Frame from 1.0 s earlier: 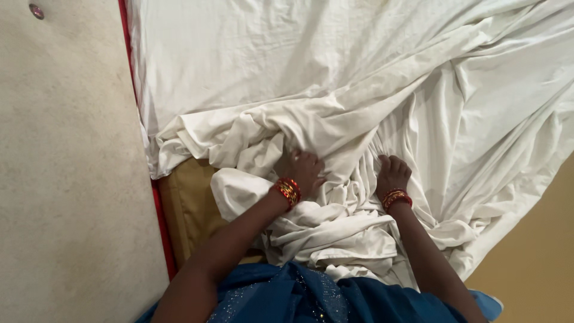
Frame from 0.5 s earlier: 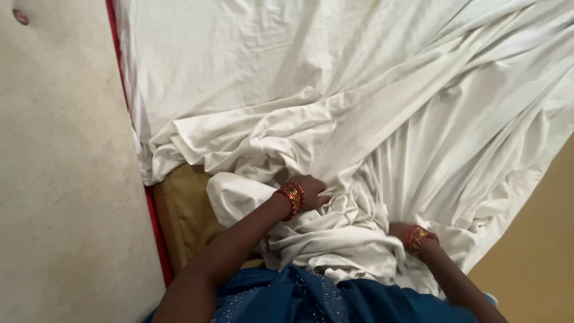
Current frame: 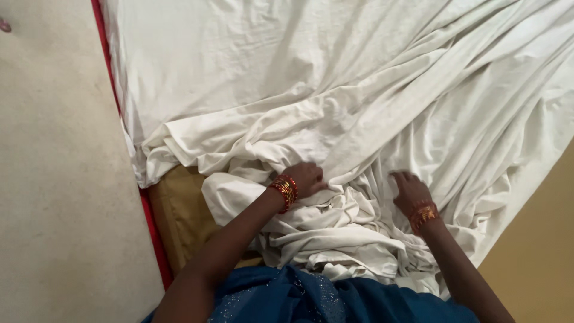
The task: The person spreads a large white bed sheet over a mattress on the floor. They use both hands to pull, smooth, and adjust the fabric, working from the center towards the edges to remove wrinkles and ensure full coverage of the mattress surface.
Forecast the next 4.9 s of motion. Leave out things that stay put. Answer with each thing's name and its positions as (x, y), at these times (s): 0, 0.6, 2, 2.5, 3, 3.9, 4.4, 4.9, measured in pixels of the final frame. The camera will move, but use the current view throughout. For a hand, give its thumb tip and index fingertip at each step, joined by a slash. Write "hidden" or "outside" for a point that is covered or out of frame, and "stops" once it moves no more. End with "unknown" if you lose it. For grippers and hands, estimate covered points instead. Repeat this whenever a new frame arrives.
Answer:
large white bed sheet: (341, 130) (346, 131) (345, 138) (342, 133) (332, 133) (317, 91) (308, 74) (306, 73)
left hand: (327, 185)/(317, 180) (328, 183)/(330, 163) (317, 196)/(316, 198) (295, 152)/(292, 152) (231, 136)/(229, 138) (227, 175)/(207, 177) (222, 170)/(214, 159) (222, 167)/(212, 160)
right hand: (400, 194)/(390, 178) (395, 162)/(392, 151) (424, 193)/(422, 195) (339, 177)/(321, 154) (336, 178)/(316, 155) (328, 156)/(309, 132) (326, 155)/(309, 134) (324, 150)/(308, 133)

